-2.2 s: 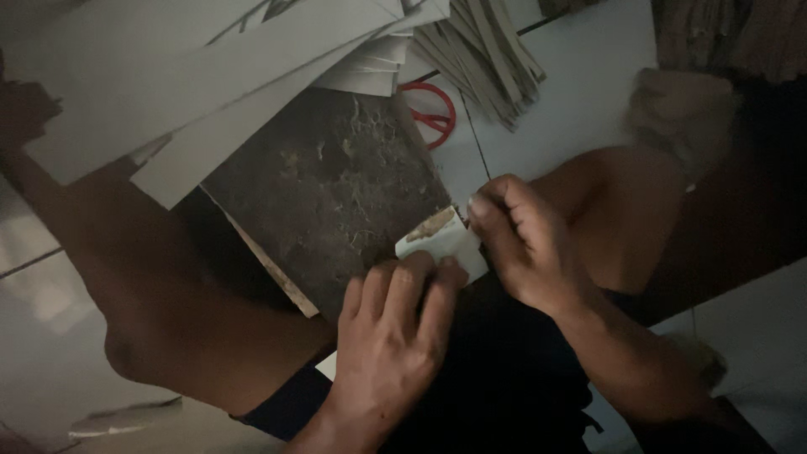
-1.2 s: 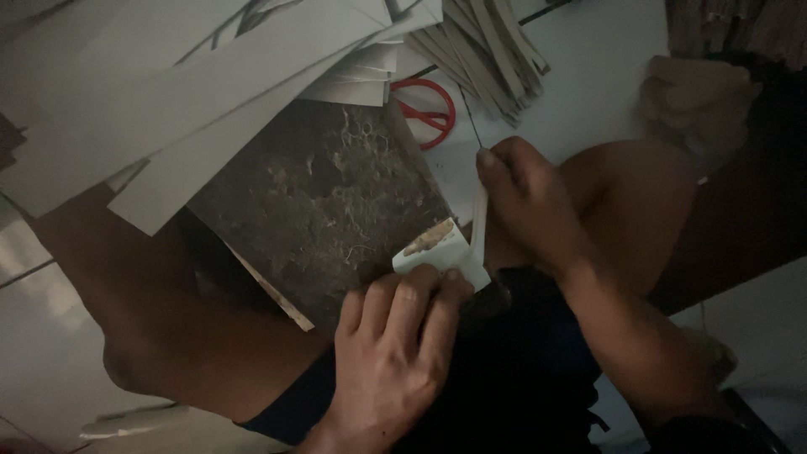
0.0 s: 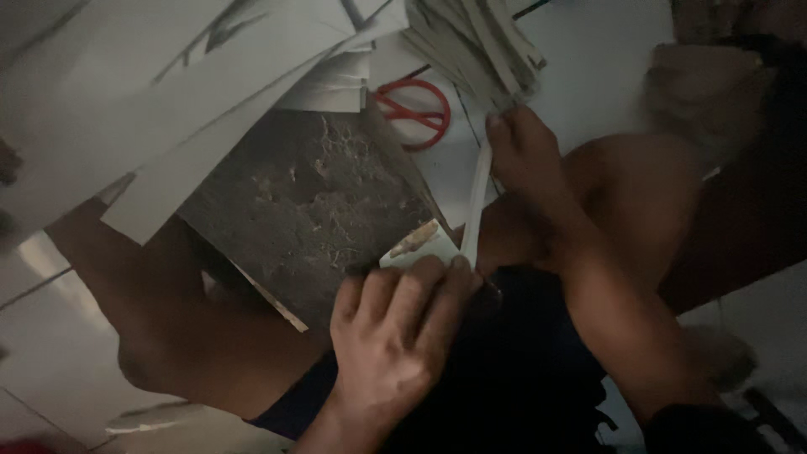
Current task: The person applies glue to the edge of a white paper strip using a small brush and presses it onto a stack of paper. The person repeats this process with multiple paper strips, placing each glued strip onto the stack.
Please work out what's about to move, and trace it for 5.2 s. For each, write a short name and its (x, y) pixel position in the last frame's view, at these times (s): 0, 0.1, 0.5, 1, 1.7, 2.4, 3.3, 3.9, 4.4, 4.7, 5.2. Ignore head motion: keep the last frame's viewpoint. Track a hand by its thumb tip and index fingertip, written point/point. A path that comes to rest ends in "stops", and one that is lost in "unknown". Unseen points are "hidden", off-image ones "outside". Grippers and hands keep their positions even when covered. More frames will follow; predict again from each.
white paper strip: (477, 204) (488, 195) (624, 175) (505, 241) (336, 334) (324, 324) (312, 363) (457, 264) (466, 263) (471, 256) (473, 252)
left hand: (467, 289)/(464, 265) (467, 297)/(470, 261) (486, 299)/(483, 264) (452, 331)/(459, 293) (457, 303)/(466, 270) (445, 295)/(445, 266) (425, 299)/(443, 268) (435, 305)/(452, 272) (439, 310)/(453, 274) stops
right hand: (495, 119)/(499, 130) (516, 106)/(522, 113) (771, 200)/(743, 211) (466, 410)/(472, 402) (489, 267)/(482, 248) (502, 259)/(473, 244) (502, 231)/(489, 228) (471, 228)/(472, 239) (473, 220)/(470, 237) (478, 213)/(474, 227) (473, 195)/(473, 213)

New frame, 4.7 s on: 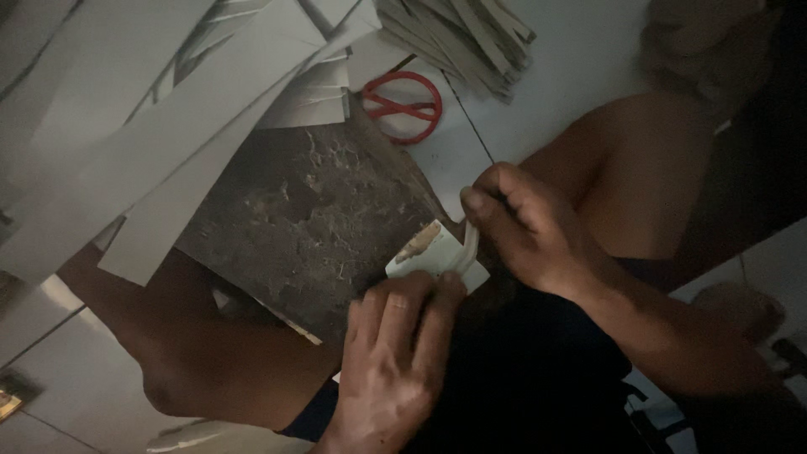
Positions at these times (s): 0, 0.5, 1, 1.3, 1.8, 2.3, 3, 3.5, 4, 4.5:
white paper strip: (468, 250) (472, 243) (469, 234) (466, 230) (466, 229) (463, 228) (462, 227) (514, 147) (500, 52) (508, 19)
left hand: (442, 308)/(452, 274) (444, 308)/(450, 276) (443, 315)/(451, 276) (447, 307)/(452, 276) (458, 306)/(458, 280) (464, 304)/(466, 279) (478, 304)/(476, 285) (470, 319)/(480, 291) (438, 284)/(433, 265) (236, 157)/(222, 63)
right hand: (472, 201)/(471, 215) (466, 180)/(470, 198) (459, 168)/(462, 185) (454, 163)/(459, 178) (448, 158)/(457, 171) (444, 154)/(456, 165) (446, 150)/(455, 160) (609, 39)/(600, 42) (547, 72)/(548, 56) (549, 56)/(545, 55)

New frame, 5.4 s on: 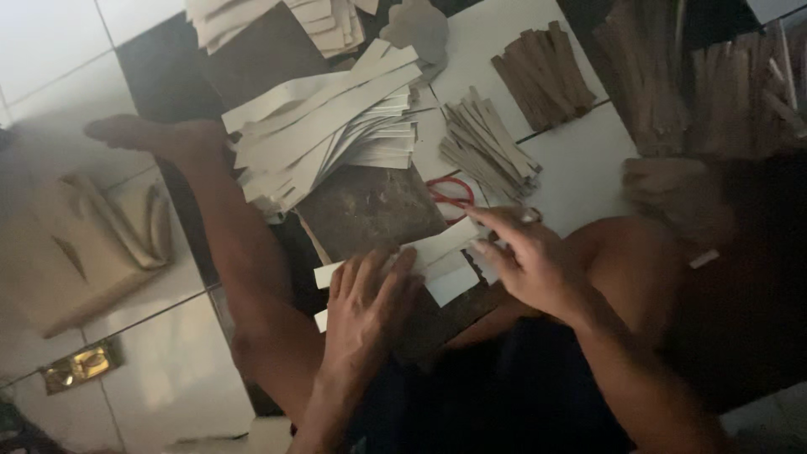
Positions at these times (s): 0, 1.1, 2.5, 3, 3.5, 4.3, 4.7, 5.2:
white paper strip: (323, 320) (326, 310) (331, 326) (343, 345) (456, 278) (466, 271) stops
white paper strip: (426, 252) (384, 260) (362, 260) stops
white paper strip: (401, 256) (343, 241) stops
left hand: (413, 285)/(409, 253) (424, 308)/(413, 271) (417, 310)/(431, 276) (430, 307)/(438, 276) (430, 312)/(439, 282) (439, 312)/(443, 283) (440, 314)/(447, 287) (441, 316)/(450, 290)
right hand: (480, 249)/(474, 217) (453, 233)/(454, 222) (470, 266)/(460, 256) (459, 254)/(459, 262) (463, 247)/(465, 260) (473, 229)/(474, 242) (474, 224)/(477, 236) (475, 221)/(479, 236)

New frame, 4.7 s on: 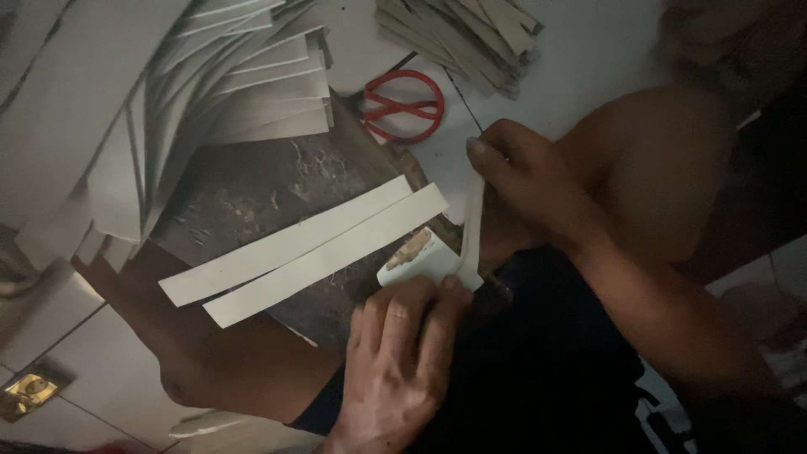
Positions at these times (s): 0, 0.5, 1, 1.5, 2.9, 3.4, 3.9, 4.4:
white paper strip: (473, 227) (472, 222) (474, 218) (601, 168) (290, 378) (288, 384) (319, 411) (447, 288)
left hand: (448, 314)/(452, 279) (450, 316)/(457, 281) (468, 313)/(465, 282) (458, 316)/(446, 276) (414, 330)/(409, 303) (408, 351)/(411, 317) (423, 333)/(431, 303) (425, 339)/(432, 305)
right hand: (471, 147)/(475, 157) (469, 135)/(475, 150) (472, 127)/(480, 141) (787, 121)/(765, 143) (477, 279)/(443, 270) (474, 282)/(453, 278) (452, 252)/(454, 257) (456, 244)/(456, 254)

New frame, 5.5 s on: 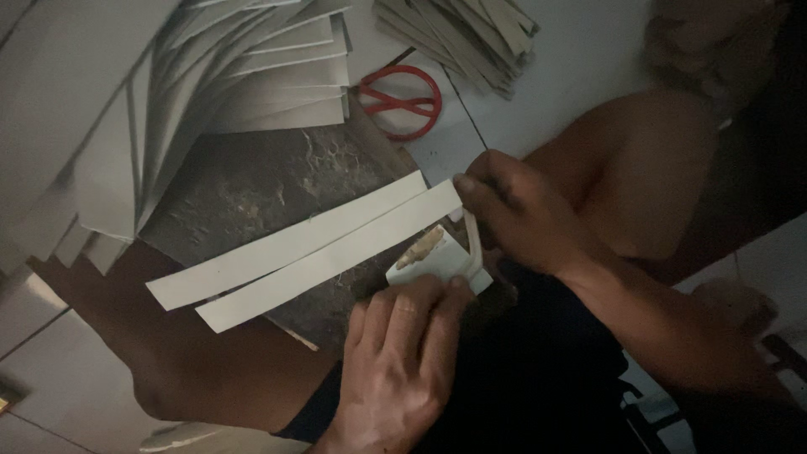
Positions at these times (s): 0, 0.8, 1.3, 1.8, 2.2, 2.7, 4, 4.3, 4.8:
white paper strip: (474, 243) (467, 233) (466, 230) (464, 225) (458, 224) (511, 155) hidden hidden hidden
white paper strip: (330, 257) (330, 257) (330, 257) (330, 257) (330, 257) (330, 257) (405, 300) (303, 405) (288, 409)
left hand: (445, 316)/(455, 282) (442, 316)/(452, 281) (446, 317)/(454, 279) (463, 319)/(465, 279) (477, 317)/(483, 283) (474, 316)/(487, 285) (419, 331)/(399, 300) (444, 357)/(429, 320) (427, 350)/(424, 326)
right hand: (462, 183)/(466, 198) (444, 159)/(452, 169) (438, 149)/(445, 161) (436, 146)/(444, 154) (432, 148)/(437, 151) (614, 37)/(598, 50) (482, 264)/(475, 248) (469, 295)/(464, 270) (478, 284)/(459, 283)

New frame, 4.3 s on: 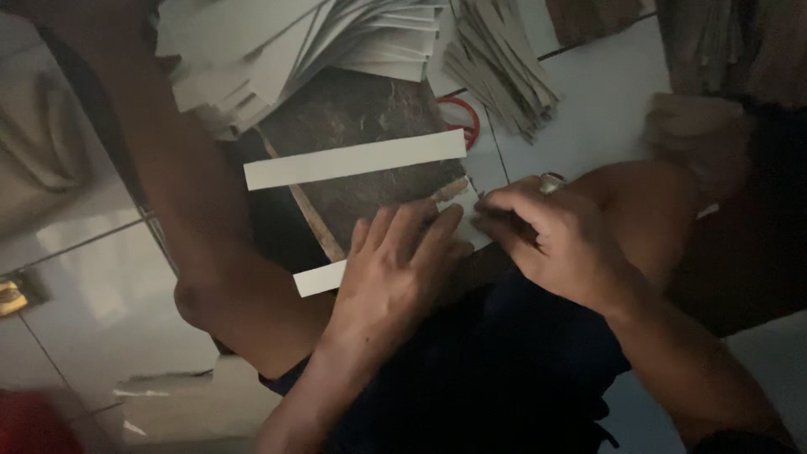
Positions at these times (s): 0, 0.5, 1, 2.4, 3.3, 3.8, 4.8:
white paper strip: (328, 277) (314, 281) (334, 314) (482, 225) (483, 222) (476, 226) hidden
left hand: (458, 255)/(456, 210) (444, 253)/(448, 222) (439, 261)/(456, 226) (454, 268)/(454, 246) (455, 271)/(464, 248) (461, 271)/(468, 246) (555, 280)/(556, 229)
right hand: (484, 228)/(484, 205) (493, 221)/(478, 214) (506, 201)/(495, 187) (483, 166)/(484, 179) (478, 146)/(478, 161) (471, 153)/(475, 165) (466, 191)/(470, 183)

